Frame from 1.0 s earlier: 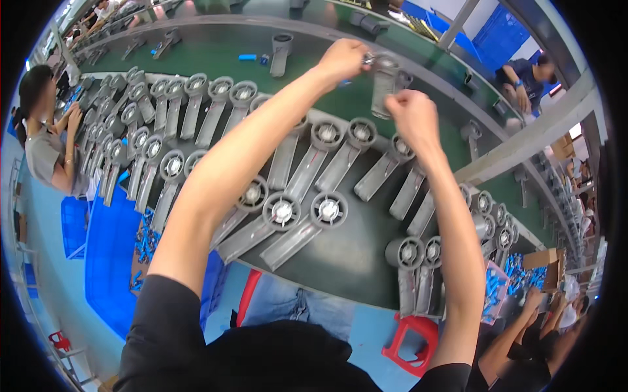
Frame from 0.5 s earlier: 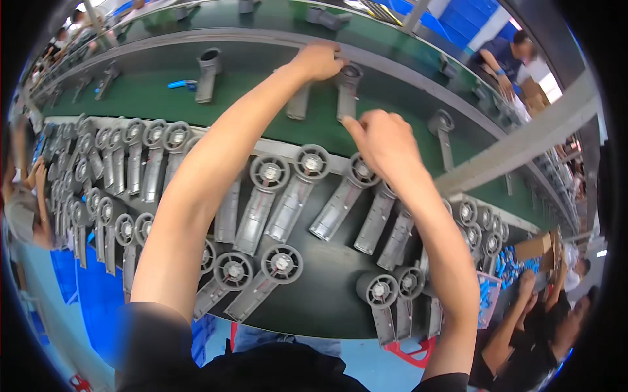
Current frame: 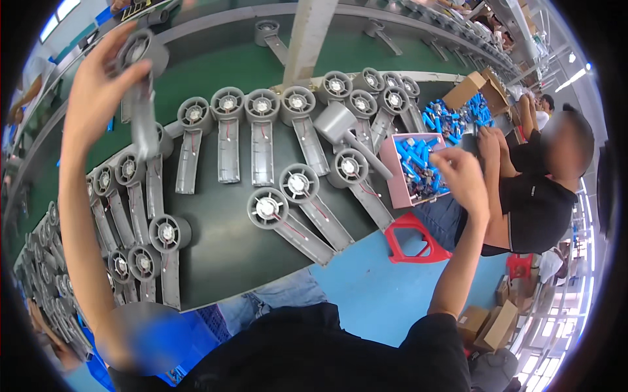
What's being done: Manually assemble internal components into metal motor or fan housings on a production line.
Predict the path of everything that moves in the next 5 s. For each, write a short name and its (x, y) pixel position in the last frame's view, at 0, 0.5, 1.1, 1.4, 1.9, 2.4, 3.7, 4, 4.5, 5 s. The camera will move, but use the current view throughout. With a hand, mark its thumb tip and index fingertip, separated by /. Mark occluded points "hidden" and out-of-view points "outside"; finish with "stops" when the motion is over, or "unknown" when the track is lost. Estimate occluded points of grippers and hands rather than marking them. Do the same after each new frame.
gray fan housing: (143, 90) (230, 251) (167, 264) stops
blue battery with circuit board: hidden (433, 160) (273, 260) (209, 291) (224, 271) hidden (227, 264) (228, 263) (226, 270) (225, 270)
left hand: (140, 69)/(132, 29) (230, 245)/(211, 205) (272, 270)/(261, 257) (181, 283)/(174, 260) (227, 273)/(227, 267) (222, 270)/(217, 261) (224, 277)/(221, 257) (223, 275)/(221, 254) (216, 272)/(218, 252) (218, 270)/(217, 250)
right hand: (433, 157)/(435, 157) (432, 158)/(430, 150) (286, 250)/(281, 240) (257, 258)/(255, 249) (244, 264)/(246, 261) (235, 260)/(226, 252) (234, 255)/(234, 250) (234, 255)/(233, 249) (233, 253)/(233, 249) (233, 250)/(231, 248)

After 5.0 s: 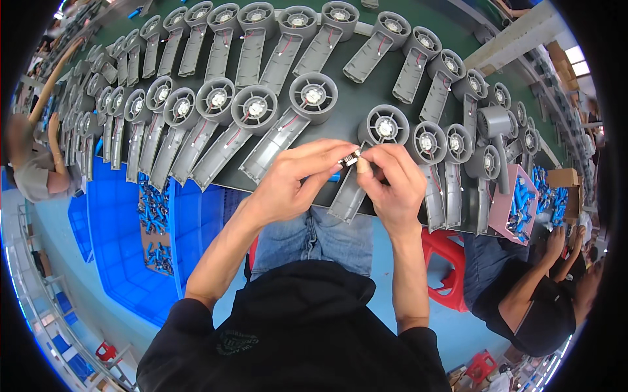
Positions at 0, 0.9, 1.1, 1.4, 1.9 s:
gray fan housing: (371, 149) (384, 157) (440, 32) outside outside
blue battery with circuit board: (337, 174) (366, 148) outside outside outside
left hand: (331, 169)/(349, 149) (355, 142)/(371, 130) outside outside outside
right hand: (361, 160)/(367, 156) (375, 194)/(373, 202) (433, 70)/(436, 95) outside/(406, 14) (492, 50)/(496, 69)

